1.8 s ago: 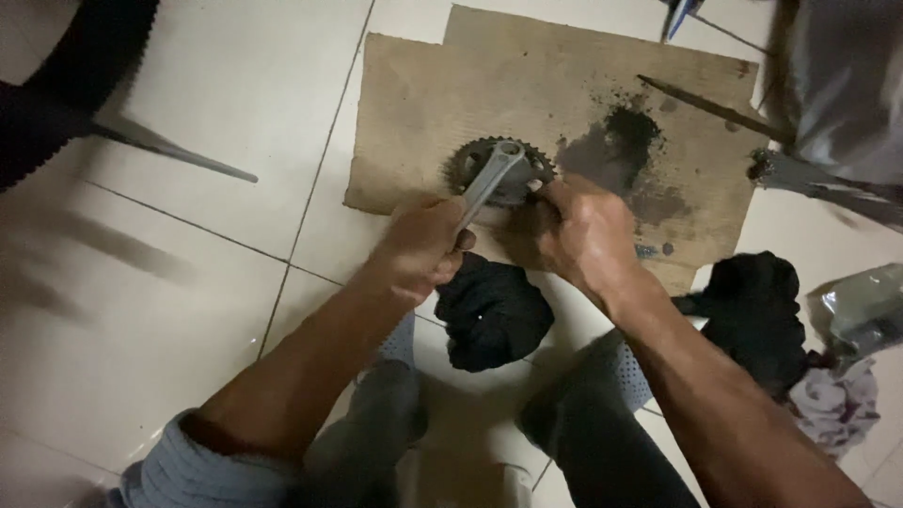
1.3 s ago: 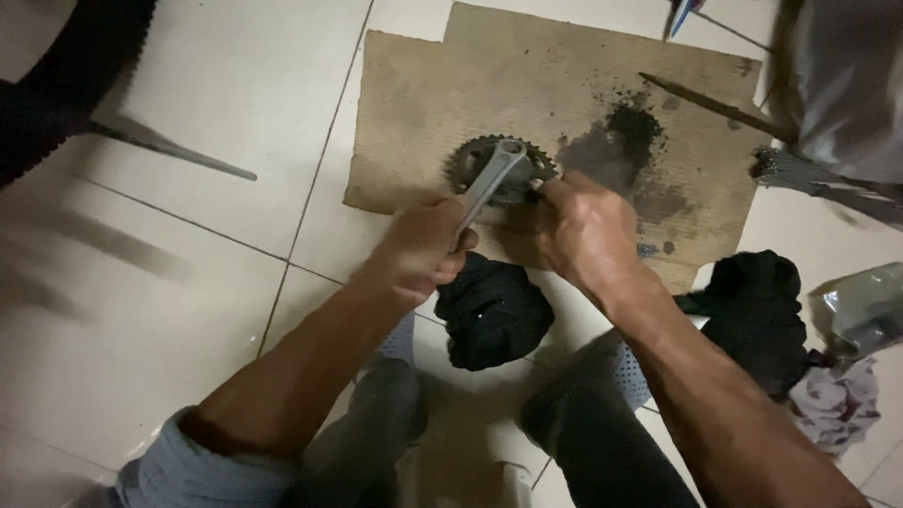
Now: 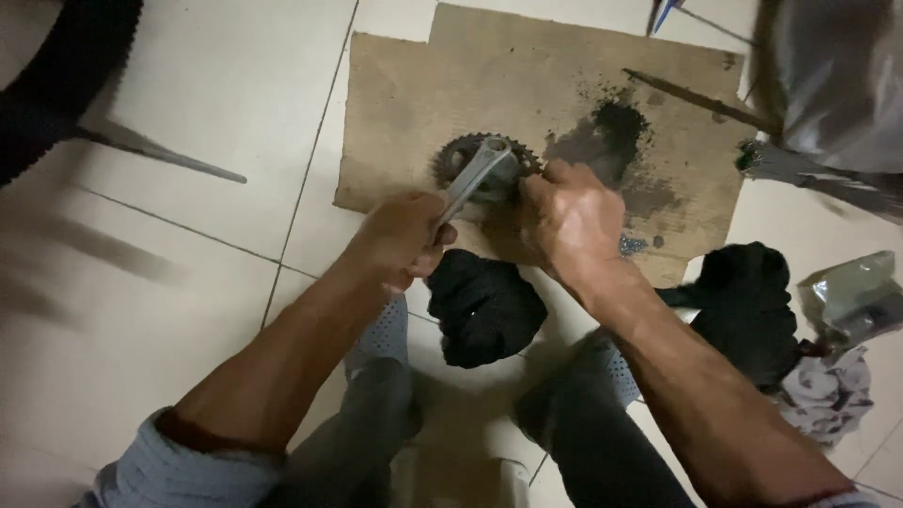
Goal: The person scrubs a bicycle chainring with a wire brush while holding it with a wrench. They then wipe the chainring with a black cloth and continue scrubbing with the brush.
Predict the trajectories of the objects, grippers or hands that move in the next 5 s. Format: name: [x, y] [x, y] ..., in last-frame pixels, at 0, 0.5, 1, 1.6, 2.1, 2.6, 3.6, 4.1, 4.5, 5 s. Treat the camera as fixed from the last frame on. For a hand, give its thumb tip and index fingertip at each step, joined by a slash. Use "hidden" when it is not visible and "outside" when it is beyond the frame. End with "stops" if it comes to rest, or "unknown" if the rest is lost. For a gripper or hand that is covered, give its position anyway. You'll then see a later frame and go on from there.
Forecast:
small wire brush: [522, 185] [511, 184] [509, 170] [527, 184] [540, 193] [532, 174] [526, 169] [530, 186] stops
left hand: [434, 194]/[452, 223] [441, 197]/[454, 215] [447, 198]/[459, 230] [441, 196]/[450, 216] [458, 206]/[465, 233] [436, 188]/[439, 205] [455, 202]/[453, 211] [445, 199]/[451, 213] [448, 196]/[454, 209] [449, 203]/[455, 219]
right hand: [532, 207]/[542, 210] [526, 199]/[528, 204] [508, 191]/[514, 197] [542, 201]/[547, 212] [543, 206]/[540, 202] [543, 182]/[536, 181] [543, 203]/[528, 178] [546, 228]/[543, 199] [548, 211]/[548, 204] [546, 193]/[533, 181]

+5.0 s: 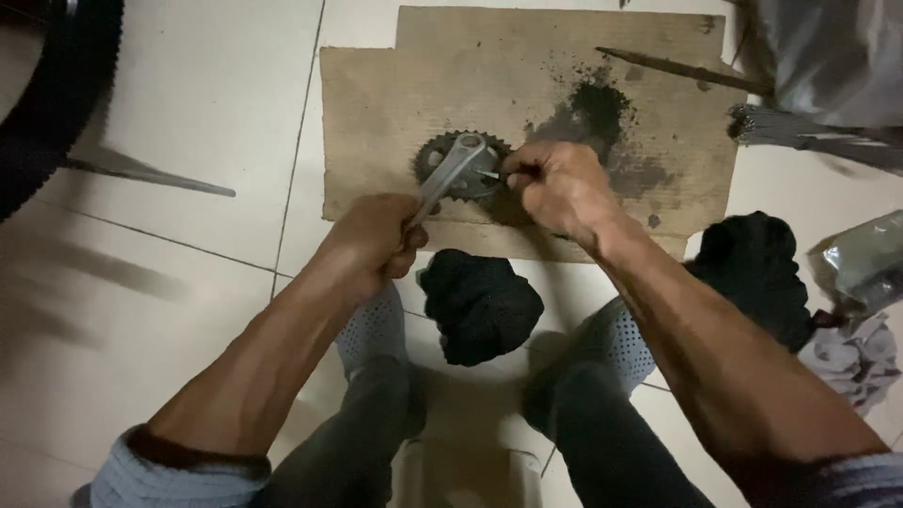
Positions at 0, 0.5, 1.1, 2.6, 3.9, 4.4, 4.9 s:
bicycle chainring with silver crank arm: [456, 167] [461, 169] [481, 186] [478, 178] stops
small wire brush: [502, 175] [505, 183] [527, 232] [528, 213] [511, 205] [511, 207] [526, 205]
left hand: [414, 204]/[420, 219] [423, 211]/[429, 230] [453, 222]/[429, 208] [459, 175]/[399, 189] [467, 172]/[402, 191] stops
right hand: [515, 182]/[502, 172] [514, 194]/[513, 190] [540, 247]/[528, 232] [541, 218]/[520, 204] [528, 210]/[509, 201] [534, 219]/[509, 197] [528, 213]/[515, 206]

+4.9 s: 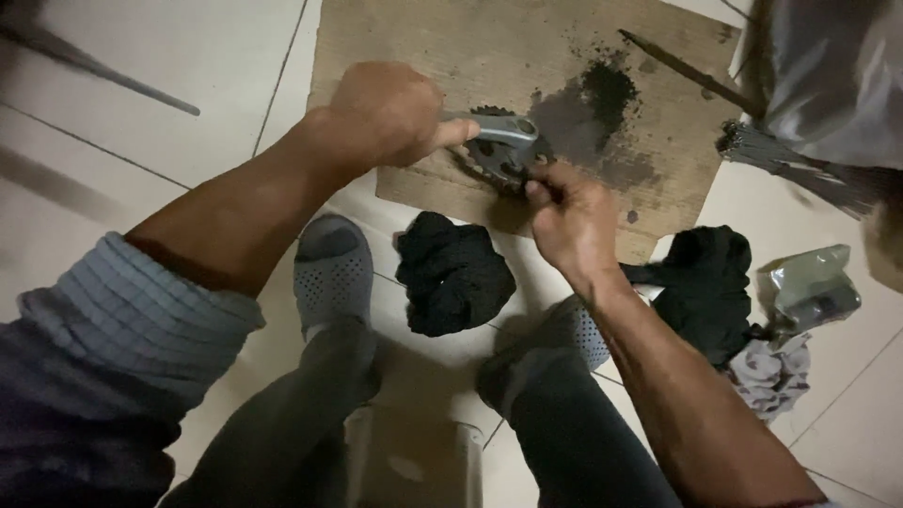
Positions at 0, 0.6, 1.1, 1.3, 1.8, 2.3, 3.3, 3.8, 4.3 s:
small wire brush: [533, 179] [519, 157] [534, 180] [528, 175] [525, 172] [531, 167] [536, 176] [536, 172] [539, 169]
right hand: [534, 188]/[522, 179] [528, 169]/[517, 148] [538, 196]/[528, 170] [544, 188]/[528, 163] [536, 186]/[522, 166] [533, 181]/[516, 165] [550, 197]/[532, 161] [547, 191]/[535, 161] [544, 184]/[527, 162]

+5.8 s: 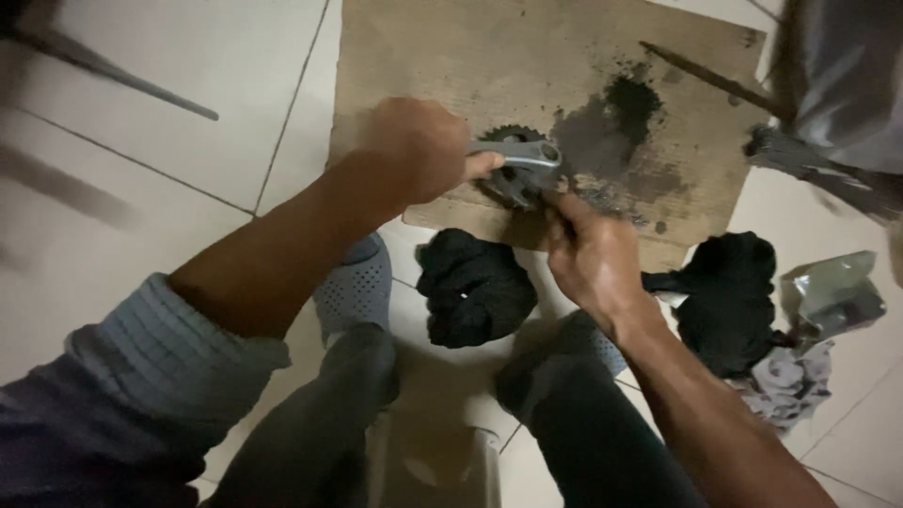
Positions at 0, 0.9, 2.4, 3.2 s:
right hand: [558, 220]/[542, 198] [567, 210]/[555, 185] [577, 222]/[561, 199] [556, 205]/[537, 183]

